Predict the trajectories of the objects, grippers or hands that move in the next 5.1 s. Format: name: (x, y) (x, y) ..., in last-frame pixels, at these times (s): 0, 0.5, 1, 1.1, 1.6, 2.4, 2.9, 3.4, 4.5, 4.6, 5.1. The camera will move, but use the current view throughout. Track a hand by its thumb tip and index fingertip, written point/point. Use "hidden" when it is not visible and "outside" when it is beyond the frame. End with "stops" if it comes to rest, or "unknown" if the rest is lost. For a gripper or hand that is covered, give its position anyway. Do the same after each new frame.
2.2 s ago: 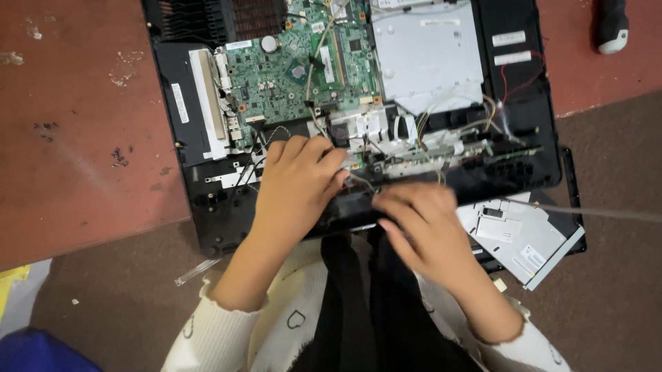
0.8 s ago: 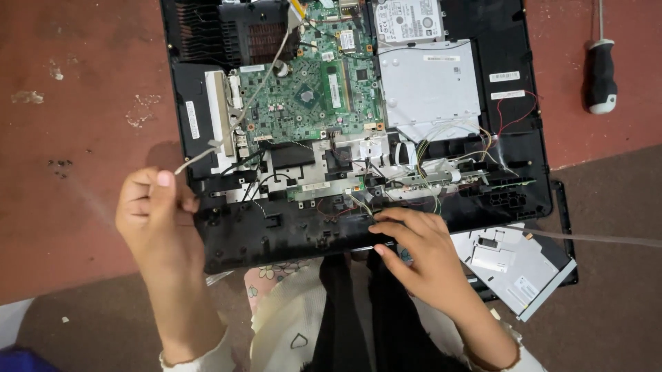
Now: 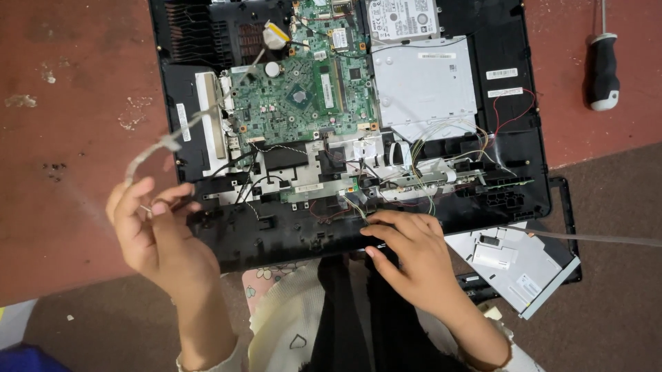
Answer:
grey display cable with taped connector: (176, 136) (241, 97) (273, 48) (277, 45) (247, 114) (248, 126) (245, 121) (273, 33) (270, 13) stops
left hand: (152, 199)/(147, 185) (222, 102)/(223, 95) (260, 71)/(265, 77) (265, 74)/(265, 79) (275, 61)/(257, 56) (267, 67)/(272, 66) (269, 59)/(274, 65) (263, 81)/(269, 85) (327, 105)/(317, 55) (324, 110)/(315, 56) (326, 117)/(316, 53)

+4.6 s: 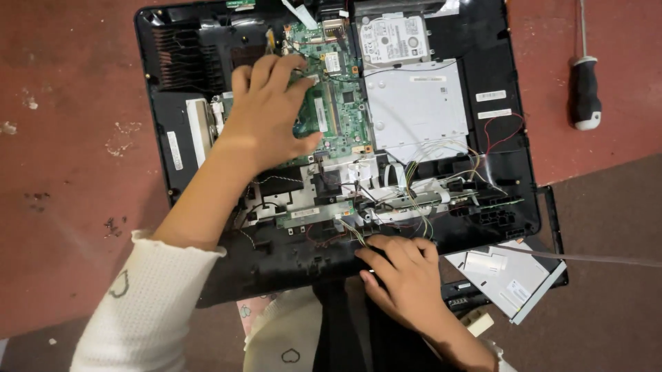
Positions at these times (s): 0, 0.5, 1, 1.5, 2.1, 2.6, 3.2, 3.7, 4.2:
left hand: (319, 134)/(309, 80) (321, 140)/(310, 77) (317, 141)/(305, 78) (319, 141)/(304, 78) (319, 135)/(298, 73) (318, 142)/(303, 84) (319, 140)/(293, 82) (314, 135)/(309, 91) (316, 129)/(301, 101)

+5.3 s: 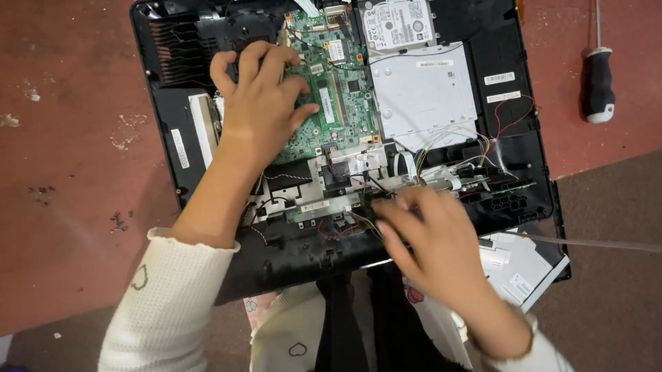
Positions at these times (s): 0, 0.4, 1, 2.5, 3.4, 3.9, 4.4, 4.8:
grey display cable with taped connector: (259, 184) (259, 184) (259, 184) (259, 184) (259, 184) (259, 184) (268, 130) (246, 156)
left hand: (316, 101)/(298, 93) (317, 100)/(297, 90) (314, 98)/(300, 91) (312, 107)/(318, 61) (322, 131)/(317, 62) (261, 67)/(275, 42) (267, 136)/(251, 141) (242, 133)/(235, 138)
right hand: (378, 226)/(374, 202) (358, 158)/(337, 129) (361, 152)/(332, 125) (372, 137)/(352, 111) (358, 138)/(347, 118) (418, 116)/(398, 105) (365, 260)/(361, 240) (376, 248)/(372, 225)

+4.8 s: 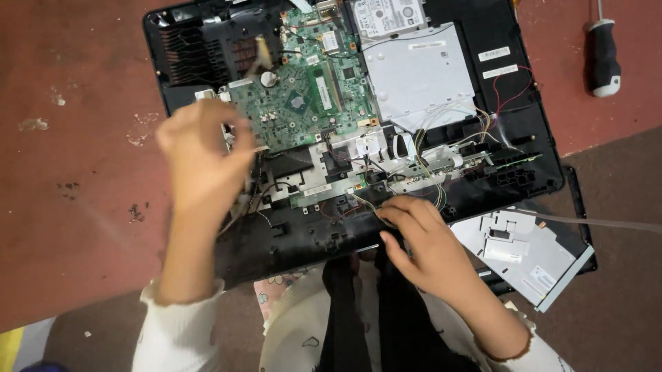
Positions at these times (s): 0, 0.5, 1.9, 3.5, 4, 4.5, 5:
grey display cable with taped connector: (251, 153) (227, 154) (245, 175) stops
metal shield plate with black pad: (502, 239) (502, 239) (502, 239) (519, 227) (501, 233) (495, 240) outside
left hand: (247, 132)/(241, 138) (216, 145)/(203, 146) outside/(526, 364) unknown
right hand: (381, 237)/(376, 214) (374, 228)/(373, 207) (452, 278)/(451, 270) (474, 241)/(478, 234) (470, 243)/(475, 234) (468, 254)/(475, 248) outside/(602, 311)

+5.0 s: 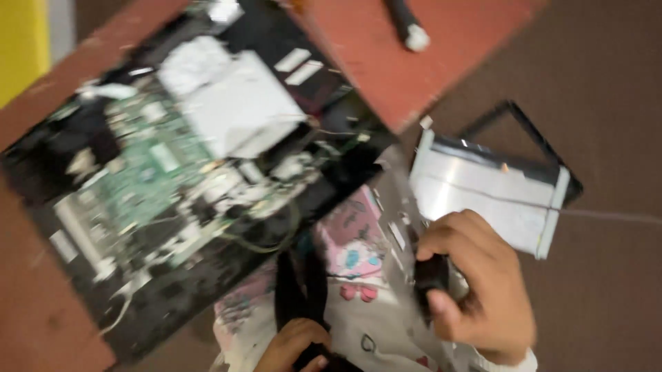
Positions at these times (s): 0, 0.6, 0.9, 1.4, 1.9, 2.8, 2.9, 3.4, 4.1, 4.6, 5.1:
grey display cable with taped connector: (112, 246) (112, 246) (117, 218) (92, 221) (72, 221) (11, 258) (25, 255) (42, 246) (55, 241) (59, 239) (74, 230)
metal shield plate with black pad: (405, 243) (137, 88) (122, 129) (102, 144) (94, 150) (74, 94) (82, 112) (108, 146) (109, 148) (109, 150) (122, 151)
left hand: (328, 353)/(330, 347) (224, 357)/(231, 339) (136, 229)/(105, 215) (85, 245)/(72, 227) (77, 245)/(57, 225) (47, 255)/outside (65, 251)/outside (73, 246)/(0, 246) (75, 243)/(7, 241) (74, 243)/(7, 239) (80, 239)/(16, 232)
right hand: (437, 292)/(422, 260) (171, 119)/(153, 93) (182, 159)/(156, 139) (162, 165)/(125, 139) (147, 173)/(126, 155) (122, 124)/(109, 113) (137, 140)/(110, 129) (150, 168)/(132, 154) (150, 175)/(130, 151) (146, 170)/(127, 163) (153, 169)/(138, 163)

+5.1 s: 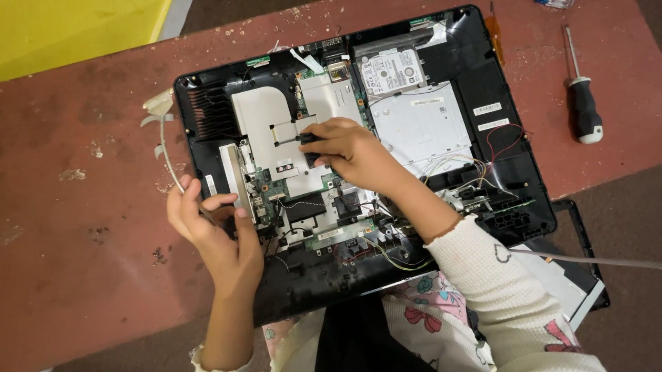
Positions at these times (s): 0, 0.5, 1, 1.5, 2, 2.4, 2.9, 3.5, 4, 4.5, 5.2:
open black all-in-one computer chassis: (364, 163) (364, 163) (364, 163) (367, 168) (366, 180) (368, 175) stops
grey display cable with taped connector: (176, 181) (221, 165) (243, 194) stops
long screwdriver with translucent amber handle: (498, 50) (498, 50) (498, 50) (498, 50) (491, 13) (407, 83) (391, 87) (349, 96) (316, 72) (327, 82) (314, 83)
left hand: (234, 207)/(191, 184) (265, 207)/(241, 175) (301, 181)/(282, 143) (241, 91)/(205, 61) (242, 96)/(212, 69) (324, 171)/(314, 144) (320, 168)/(316, 151) (279, 133)/(269, 92) (352, 93)/(341, 43) (367, 114)/(320, 44) (329, 103)/(303, 65)
right hand: (314, 160)/(303, 150) (313, 164)/(300, 141) (507, 87)/(516, 59) (512, 102)/(516, 106) (436, 30)/(398, 63) (336, 109)/(344, 110) (324, 114)/(334, 114) (308, 122)/(323, 121) (369, 63)/(361, 3) (301, 28)/(383, 40) (272, 9)/(366, 32)

